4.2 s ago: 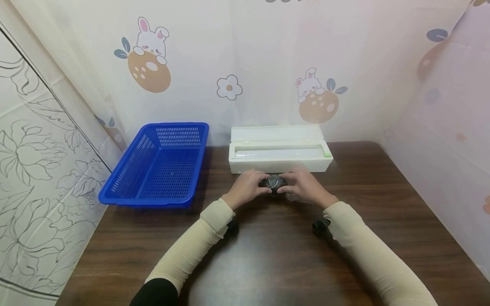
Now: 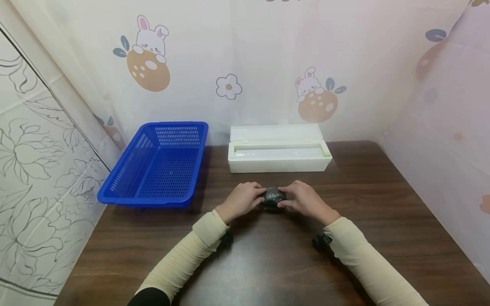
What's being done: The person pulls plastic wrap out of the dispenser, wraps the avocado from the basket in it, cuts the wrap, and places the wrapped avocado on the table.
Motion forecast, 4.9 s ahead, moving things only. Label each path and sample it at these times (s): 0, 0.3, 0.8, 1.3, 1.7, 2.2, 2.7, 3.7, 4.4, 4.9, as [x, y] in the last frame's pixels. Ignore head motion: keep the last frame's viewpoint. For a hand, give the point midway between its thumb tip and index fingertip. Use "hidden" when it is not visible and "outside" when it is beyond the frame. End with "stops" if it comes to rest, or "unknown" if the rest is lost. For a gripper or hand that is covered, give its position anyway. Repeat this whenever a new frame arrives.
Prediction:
dark green avocado in plastic wrap: [273, 198] [273, 198] [275, 200] [275, 200] [276, 200] [276, 200] [276, 200] [276, 186] [277, 175] [277, 172]
left hand: [274, 196] [273, 195] [275, 197] [276, 198] [276, 198] [275, 197] [276, 197] [270, 175] [259, 166] [270, 174]
right hand: [286, 198] [286, 198] [287, 200] [285, 202] [285, 202] [284, 202] [285, 202] [286, 190] [288, 180] [288, 178]

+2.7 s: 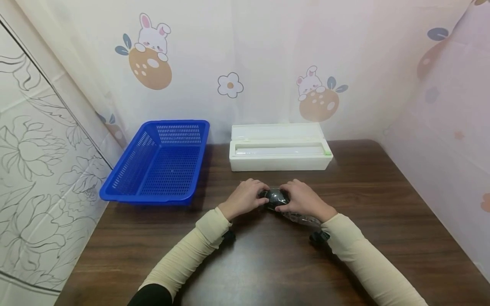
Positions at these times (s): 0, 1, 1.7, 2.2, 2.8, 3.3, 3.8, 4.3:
dark green avocado in plastic wrap: [277, 199] [277, 184] [278, 174] [278, 171] [275, 171] [274, 171] [273, 172] [270, 171]
left hand: [277, 196] [271, 174] [260, 164] [271, 173] stops
right hand: [285, 200] [287, 189] [289, 179] [289, 177] [286, 177] [286, 177] [284, 178] [282, 180]

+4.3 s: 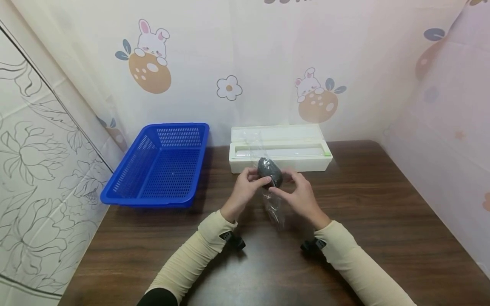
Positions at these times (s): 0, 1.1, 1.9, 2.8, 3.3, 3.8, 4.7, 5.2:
dark green avocado in plastic wrap: [269, 173] [269, 181] [271, 181] [268, 184] [269, 186] [270, 186] [271, 188] [266, 196]
left hand: [273, 175] [273, 181] [273, 179] [273, 182] [273, 183] [274, 183] [266, 172] [264, 155]
right hand: [282, 182] [285, 179] [283, 181] [286, 180] [283, 181] [281, 184] [280, 187] [276, 196]

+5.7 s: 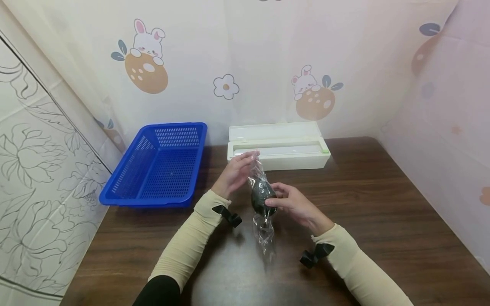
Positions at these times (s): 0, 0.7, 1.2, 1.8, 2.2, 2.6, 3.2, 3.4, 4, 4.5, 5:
dark green avocado in plastic wrap: [263, 198] [265, 199] [265, 199] [267, 197] [264, 197] [267, 192] [272, 180] [272, 180] [269, 176] stops
left hand: [266, 155] [264, 158] [262, 161] [264, 176] [263, 169] [265, 168] [264, 170] [265, 173] [264, 175] stops
right hand: [273, 198] [275, 197] [274, 197] [277, 196] [275, 197] [278, 192] [285, 178] stops

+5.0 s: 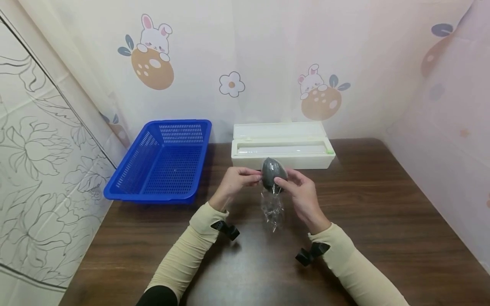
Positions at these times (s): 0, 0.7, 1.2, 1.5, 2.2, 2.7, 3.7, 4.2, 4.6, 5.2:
dark green avocado in plastic wrap: [274, 175] [277, 174] [276, 176] [275, 176] [270, 177] [268, 176] [260, 170] [261, 170] [257, 168] [256, 166]
left hand: [268, 177] [270, 170] [275, 167] [272, 168] [278, 174] [278, 176] [265, 165] [266, 164] [263, 163] [261, 161]
right hand: [287, 175] [291, 174] [287, 176] [286, 175] [281, 176] [279, 178] [273, 192] [271, 196] [273, 196] [286, 191]

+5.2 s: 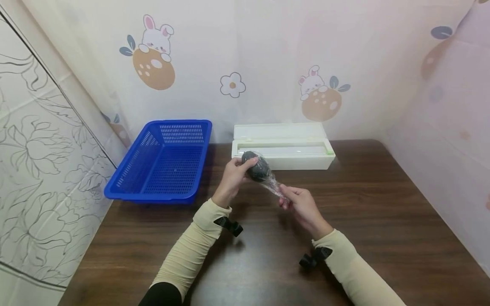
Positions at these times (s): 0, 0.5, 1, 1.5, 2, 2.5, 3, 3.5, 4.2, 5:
dark green avocado in plastic wrap: [256, 167] [269, 179] [274, 190] [275, 189] [276, 186] [279, 180] [275, 175] [272, 172] [274, 176] [270, 185]
left hand: [262, 162] [274, 177] [281, 189] [283, 187] [286, 184] [284, 177] [280, 174] [277, 170] [276, 173] [275, 182]
right hand: [286, 192] [293, 191] [296, 190] [293, 182] [287, 177] [291, 171] [288, 167] [289, 170] [288, 173] [286, 183]

